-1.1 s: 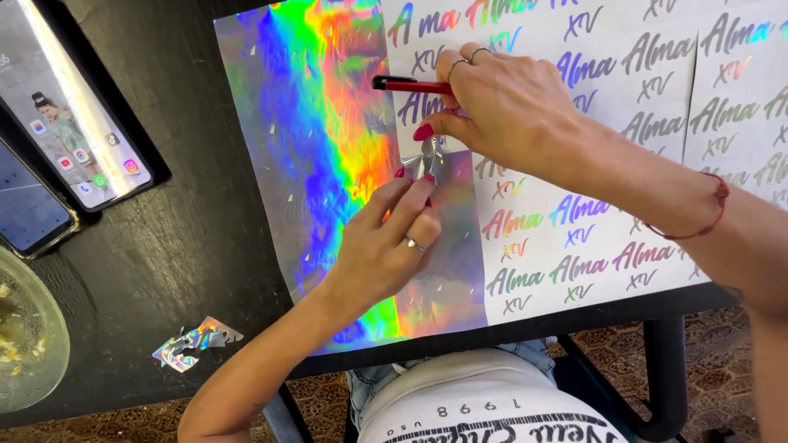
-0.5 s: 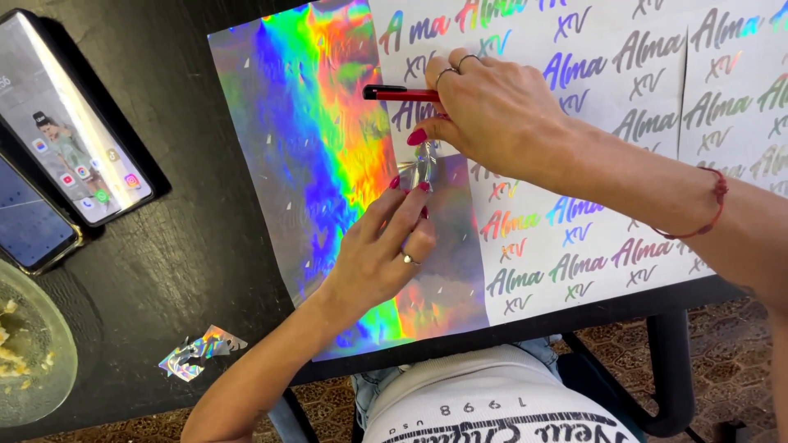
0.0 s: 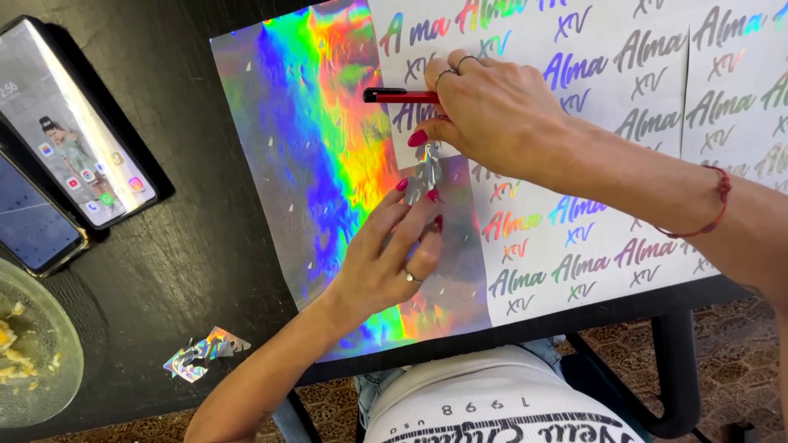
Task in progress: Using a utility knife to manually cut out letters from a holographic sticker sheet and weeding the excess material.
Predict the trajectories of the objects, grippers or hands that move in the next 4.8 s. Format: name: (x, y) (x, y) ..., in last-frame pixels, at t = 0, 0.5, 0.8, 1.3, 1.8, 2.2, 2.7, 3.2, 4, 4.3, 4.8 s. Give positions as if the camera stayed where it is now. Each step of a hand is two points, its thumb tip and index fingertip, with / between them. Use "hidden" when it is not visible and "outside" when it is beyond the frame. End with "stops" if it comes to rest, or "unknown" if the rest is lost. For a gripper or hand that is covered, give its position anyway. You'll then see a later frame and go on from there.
red and black utility knife: (421, 97) (423, 99) (423, 99) (423, 97) (501, 93) (492, 94) (451, 80) (465, 50) (477, 33) stops
crumpled holographic vinyl scrap: (425, 171) (430, 162) (438, 185) (462, 288) (173, 330) (193, 336) (191, 346) stops
left hand: (434, 220)/(427, 236) (439, 204)/(442, 204) (470, 241)/(460, 236) (492, 327)/(488, 337) (178, 344)/(172, 370) (253, 360)/(204, 329) (409, 158)/(402, 144) (425, 118)/(401, 116) (445, 138)/(402, 107) (425, 126)/(390, 108) (364, 89)/(347, 98)
right hand: (423, 130)/(444, 93) (422, 128)/(445, 95) (420, 129)/(444, 93) (419, 129)/(449, 104) (450, 64)/(469, 99) (496, 24)/(461, 57) (456, 42)/(453, 46) (487, 20)/(481, 26) (497, 9)/(490, 8) (497, 11)/(492, 3) (510, 1)/outside

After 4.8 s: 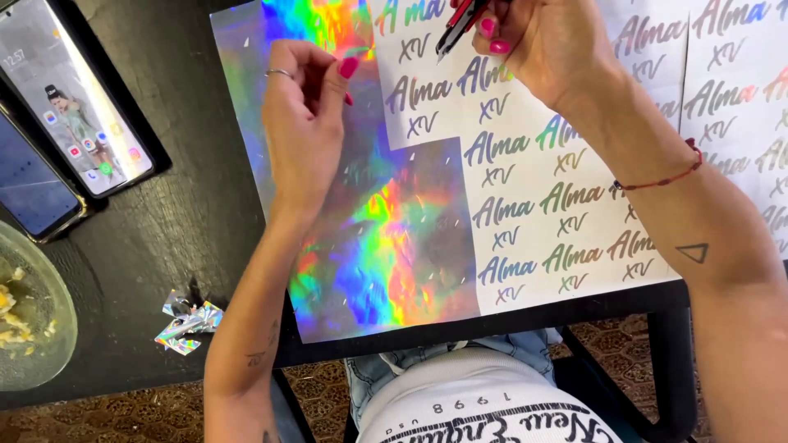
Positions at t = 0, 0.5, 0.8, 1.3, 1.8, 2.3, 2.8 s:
red and black utility knife: (464, 16) (469, 6) (469, 1) outside (456, 21) (477, 14) (503, 12)
left hand: (353, 62)/(337, 72) (393, 105)/(364, 80) (347, 92)/(357, 69) (381, 129)/(366, 79) (382, 131)/(364, 84) (386, 130)/(362, 82) (385, 131)/(355, 83)
right hand: outside outside outside outside outside outside (474, 4)/(476, 12)

